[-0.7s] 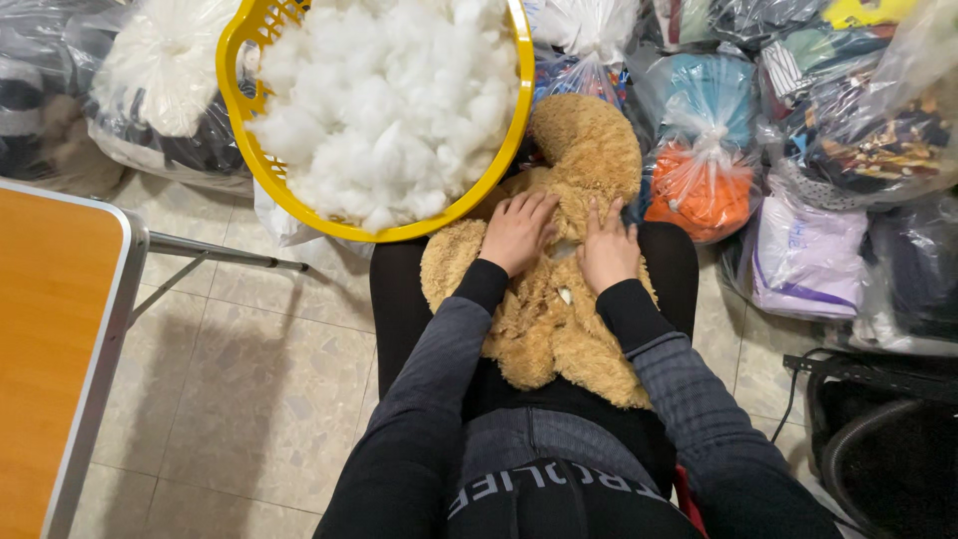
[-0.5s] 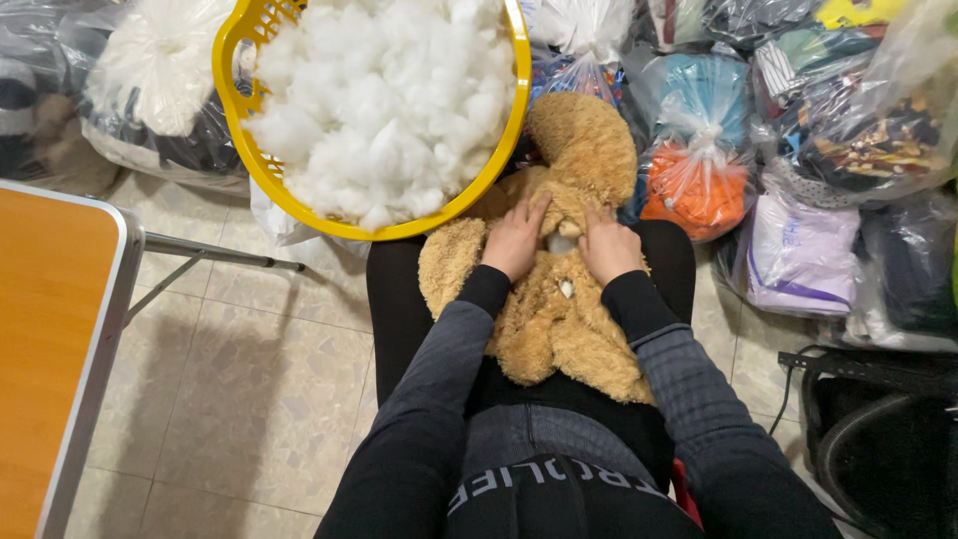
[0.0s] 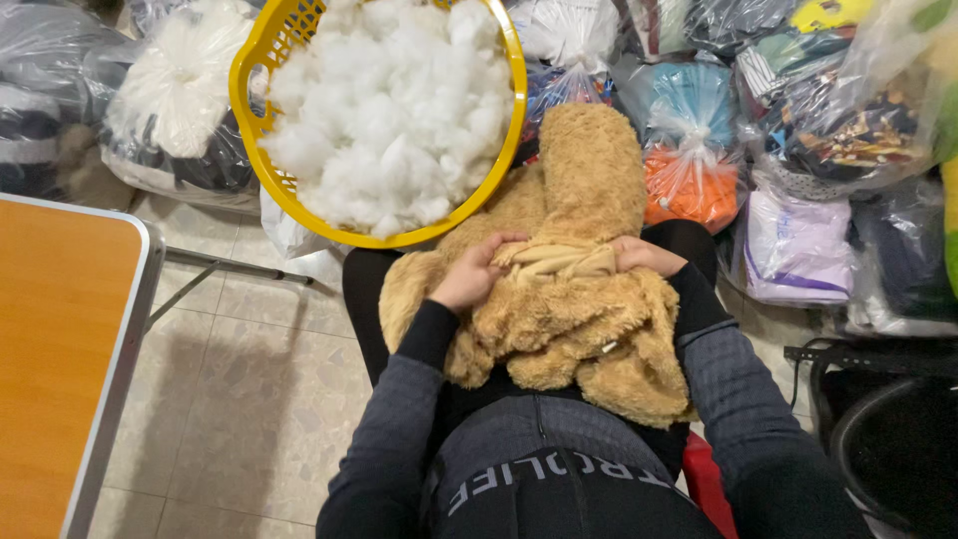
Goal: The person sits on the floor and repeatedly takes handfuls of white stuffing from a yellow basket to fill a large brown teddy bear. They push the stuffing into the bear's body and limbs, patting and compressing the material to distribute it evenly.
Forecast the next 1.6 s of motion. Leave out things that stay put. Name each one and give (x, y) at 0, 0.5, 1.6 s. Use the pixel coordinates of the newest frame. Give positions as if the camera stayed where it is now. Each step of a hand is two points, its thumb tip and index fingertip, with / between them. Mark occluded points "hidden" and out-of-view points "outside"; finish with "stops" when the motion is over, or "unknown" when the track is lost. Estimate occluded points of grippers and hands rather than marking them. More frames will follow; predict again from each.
large brown teddy bear: (557, 269) (554, 253) (562, 247)
left hand: (502, 269)/(519, 242) (507, 256)/(515, 241) (537, 234)/(558, 214)
right hand: (614, 267)/(595, 269) (600, 256)/(582, 240) (585, 241)/(583, 216)

